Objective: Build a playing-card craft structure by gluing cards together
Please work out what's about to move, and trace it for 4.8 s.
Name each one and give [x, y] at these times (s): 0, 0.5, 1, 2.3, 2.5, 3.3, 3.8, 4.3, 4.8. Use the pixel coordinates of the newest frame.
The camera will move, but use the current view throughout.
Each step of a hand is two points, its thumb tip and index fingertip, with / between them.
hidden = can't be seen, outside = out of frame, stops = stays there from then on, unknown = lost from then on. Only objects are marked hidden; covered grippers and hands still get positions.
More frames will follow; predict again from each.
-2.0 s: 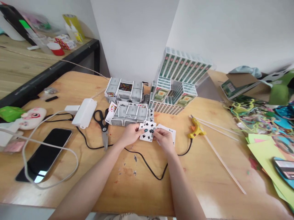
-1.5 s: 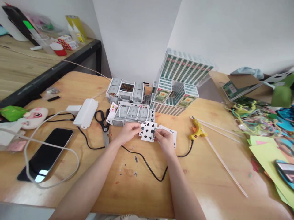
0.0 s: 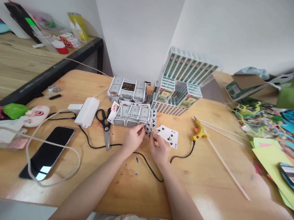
nine of spades playing card: [148, 129] [151, 128] [147, 128] [152, 129] [151, 129] [152, 132] [150, 133] stops
left hand: [144, 129]/[147, 125] [144, 129]/[146, 124] [144, 128]/[146, 124] [146, 131]/[149, 128] [144, 131]/[147, 131] [148, 128]/[149, 129] [146, 128]/[144, 133] [147, 130]/[147, 136] [145, 129]/[148, 121]
right hand: [153, 137]/[150, 137] [158, 135]/[155, 132] [151, 139]/[146, 136] [156, 133]/[157, 135] [155, 134]/[155, 135] [156, 133]/[158, 134] [154, 132]/[154, 136] [158, 132]/[155, 132] [157, 132]/[154, 127]

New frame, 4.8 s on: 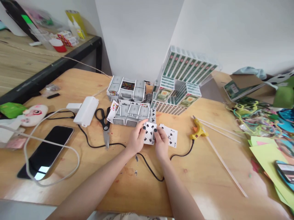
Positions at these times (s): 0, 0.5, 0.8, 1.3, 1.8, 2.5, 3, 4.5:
left hand: [145, 128]/[147, 120] [144, 129]/[148, 122] [144, 129]/[148, 122] [144, 129]/[148, 122] [145, 129]/[148, 123] [149, 131]/[151, 124] [152, 135]/[153, 125] [146, 130]/[149, 128]

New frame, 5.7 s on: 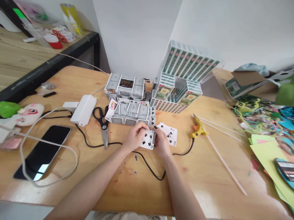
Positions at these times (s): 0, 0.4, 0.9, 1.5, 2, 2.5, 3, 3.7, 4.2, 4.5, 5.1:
nine of spades playing card: [147, 139] [147, 142] [146, 136] [146, 137] [145, 137] [145, 133] [152, 130] [153, 131] [152, 129] [152, 128] [150, 130]
right hand: [156, 129]/[155, 134] [152, 132]/[153, 138] [150, 130]/[146, 133] [150, 131]/[147, 135] [151, 135]/[145, 134] [152, 131]/[147, 131] [156, 130]/[154, 129] [158, 130]/[155, 130] [157, 130]/[154, 127] [155, 133]/[154, 125] [156, 136]/[153, 128]

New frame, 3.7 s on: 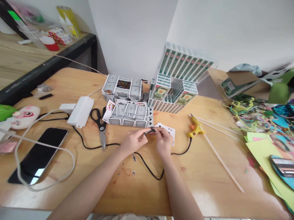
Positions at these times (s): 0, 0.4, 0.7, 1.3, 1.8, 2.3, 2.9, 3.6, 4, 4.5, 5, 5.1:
left hand: [144, 136]/[150, 130] [144, 132]/[148, 129] [144, 131]/[147, 129] [141, 129]/[145, 128] [141, 131]/[146, 129] [141, 131]/[147, 129] [143, 129]/[146, 126] [144, 133]/[148, 124] [145, 132]/[149, 130] [142, 134]/[148, 129] [145, 132]/[147, 126] [143, 130]/[145, 128]
right hand: [156, 130]/[153, 130] [154, 130]/[151, 127] [153, 133]/[152, 125] [154, 136]/[150, 128] [152, 134]/[147, 130] [154, 136]/[149, 130] [152, 130]/[151, 132] [157, 131]/[156, 130] [156, 132]/[154, 132] [157, 133]/[154, 132] [157, 129]/[157, 129] [153, 131]/[154, 131]

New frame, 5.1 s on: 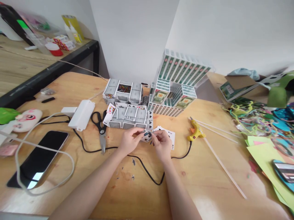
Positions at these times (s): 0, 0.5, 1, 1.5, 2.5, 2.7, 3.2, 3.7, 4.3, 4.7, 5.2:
right hand: [153, 134]/[154, 135] [151, 135]/[149, 132] [153, 136]/[149, 132] [154, 135]/[152, 134] [152, 138]/[148, 133] [153, 136]/[150, 134] stops

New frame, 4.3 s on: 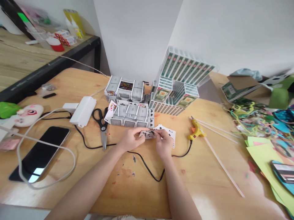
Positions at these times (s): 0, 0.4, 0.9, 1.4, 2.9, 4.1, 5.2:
nine of spades playing card: [149, 134] [148, 135] [146, 128] [149, 131] [148, 134] [143, 134] [149, 136]
left hand: [144, 135]/[149, 131] [144, 129]/[147, 129] [144, 127]/[143, 129] [145, 130]/[147, 130] [144, 133]/[148, 133] [139, 124]/[144, 124] [146, 130]/[150, 128]
right hand: [156, 133]/[154, 133] [153, 132]/[152, 132] [152, 132]/[151, 133] [155, 132]/[152, 131] [153, 133]/[150, 133] [149, 133]/[147, 132] [152, 131]/[150, 131]

